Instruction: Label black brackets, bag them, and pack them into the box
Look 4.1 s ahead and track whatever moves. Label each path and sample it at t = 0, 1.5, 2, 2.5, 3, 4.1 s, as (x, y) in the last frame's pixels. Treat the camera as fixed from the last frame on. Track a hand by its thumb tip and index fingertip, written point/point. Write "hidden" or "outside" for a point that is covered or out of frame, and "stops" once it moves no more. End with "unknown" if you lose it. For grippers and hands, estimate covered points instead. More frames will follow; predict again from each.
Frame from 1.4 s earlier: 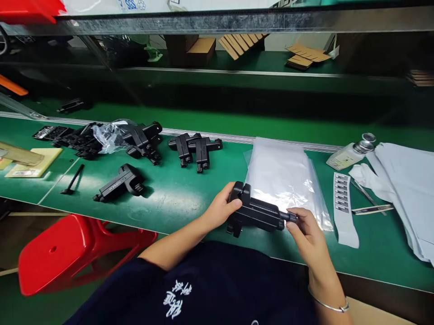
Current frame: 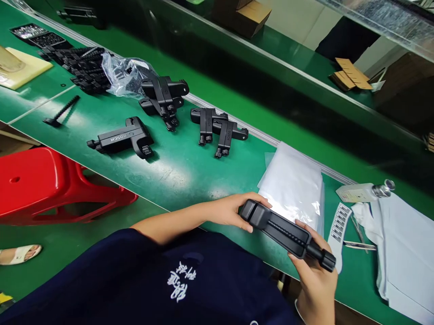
black plastic bracket: (281, 232) (283, 242) (277, 234) (268, 218) stops
left hand: (256, 239)/(271, 208) (255, 237)/(276, 197) (272, 249)/(289, 218) (267, 202)/(262, 193) (270, 220)/(265, 197) (276, 201)/(263, 195)
right hand: (289, 247)/(302, 228) (294, 263)/(307, 248) (275, 235)/(282, 218) (298, 240)/(298, 226) (302, 233)/(290, 232) (302, 233)/(301, 218)

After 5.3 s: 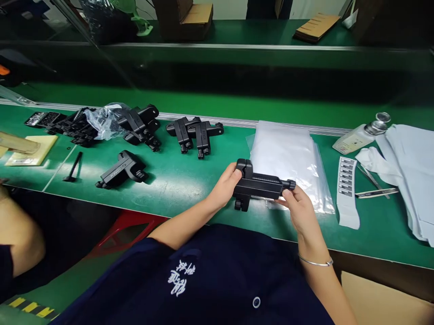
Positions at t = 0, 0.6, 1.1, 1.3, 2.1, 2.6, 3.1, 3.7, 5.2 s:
black plastic bracket: (258, 186) (257, 182) (259, 182) (258, 184) (252, 176) (281, 193) (275, 199) (279, 198) (250, 190)
left hand: (240, 168)/(246, 167) (237, 165)/(246, 167) (239, 167)/(247, 164) (239, 169)/(245, 164) (233, 152)/(247, 161) (274, 194)/(280, 160) (270, 172)/(272, 167) (254, 204)/(256, 165) (244, 170)/(246, 169)
right hand: (284, 188)/(279, 185) (283, 188)/(283, 185) (286, 187)/(286, 184) (284, 187)/(284, 183) (243, 204)/(246, 203) (297, 187)/(284, 184) (287, 191)/(272, 190) (288, 218)/(302, 190) (282, 207)/(287, 188)

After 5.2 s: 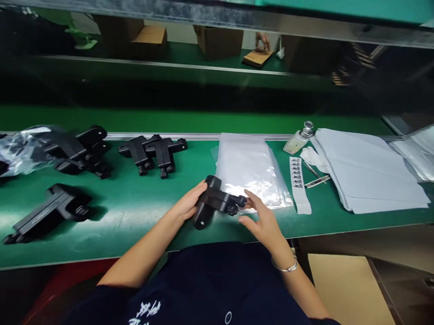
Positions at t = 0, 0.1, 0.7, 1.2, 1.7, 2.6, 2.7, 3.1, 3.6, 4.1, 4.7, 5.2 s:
black plastic bracket: (217, 201) (206, 196) (198, 192) (198, 192) (198, 192) (198, 192) (198, 192) (203, 202) stops
white label backing strip: (298, 184) (298, 184) (298, 184) (311, 206) (303, 210) (290, 200) stops
small printed label: hidden hidden hidden hidden (307, 206) (298, 199) (297, 199) (211, 201) (206, 204) stops
left hand: (209, 182)/(213, 181) (201, 180)/(201, 173) (260, 208)/(262, 204) (300, 208)/(297, 190) (309, 212)/(306, 203) (243, 183)/(245, 175) (208, 174)/(212, 170) (193, 195)/(199, 185) stops
right hand: (246, 211)/(249, 192) (282, 200)/(281, 190) (303, 204)/(306, 205) (309, 208)/(306, 214) (317, 213)/(312, 210) (306, 199)/(303, 201) (301, 196)/(299, 199) (218, 194)/(220, 201) (211, 198)/(212, 204) stops

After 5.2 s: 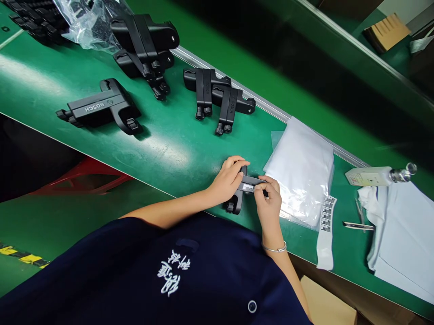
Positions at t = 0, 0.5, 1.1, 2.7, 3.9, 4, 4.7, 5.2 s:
black plastic bracket: (245, 184) (246, 183) (250, 185) (250, 186) (269, 187) (274, 188) (342, 253) (319, 234)
small printed label: (248, 188) (248, 188) (250, 189) (250, 189) (266, 193) (270, 196) hidden hidden
clear plastic bag: (301, 171) (301, 171) (301, 171) (301, 171) (301, 171) (301, 171) (299, 176) (248, 162)
left hand: (240, 173)/(249, 165) (239, 195)/(244, 189) (242, 209)/(251, 195) (237, 182)/(242, 178) (264, 187)/(265, 155) (268, 192)/(272, 159) (290, 177)/(284, 181) (248, 211)/(261, 192)
right hand: (257, 187)/(255, 192) (258, 187)/(256, 191) (256, 195)/(258, 178) (282, 220)/(280, 198) (274, 204)/(293, 189) (279, 209)/(297, 195) (324, 253)/(332, 247) (309, 241)/(320, 231)

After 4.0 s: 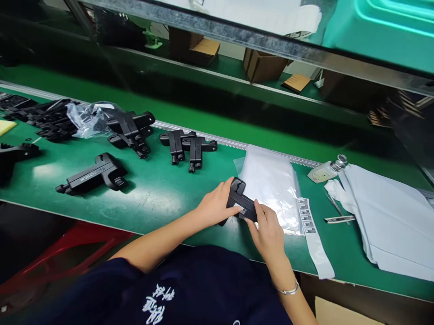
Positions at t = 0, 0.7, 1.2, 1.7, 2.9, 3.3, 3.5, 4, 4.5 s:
black plastic bracket: (241, 201) (320, 246) (297, 234) (278, 231) (289, 195) (269, 231) (266, 240) (259, 233) (251, 221)
clear plastic bag: (271, 184) (266, 187) (220, 187) (220, 176) (214, 190) (219, 180) stops
left hand: (238, 206)/(235, 179) (256, 189)/(255, 195) (232, 233)/(240, 211) (218, 197)/(216, 200) (208, 211)/(208, 215) (220, 196)/(218, 199) (223, 196)/(222, 197) (227, 196)/(222, 199) (217, 198)/(226, 181)
right hand: (250, 219)/(256, 201) (307, 252)/(315, 244) (292, 245)/(300, 232) (279, 244)/(283, 229) (273, 212)/(272, 195) (267, 238)/(262, 221) (266, 244)/(267, 223) (267, 246)/(269, 225) (265, 233)/(253, 225)

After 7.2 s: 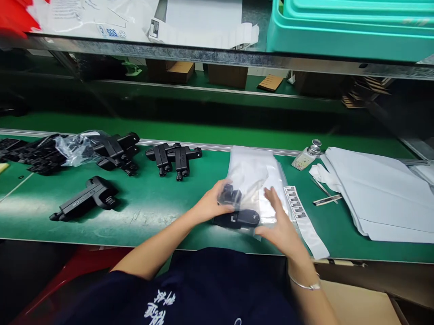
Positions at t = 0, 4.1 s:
black Bosch bracket: (87, 199) (168, 189)
left hand: (235, 209)/(232, 181) (181, 190)/(175, 178)

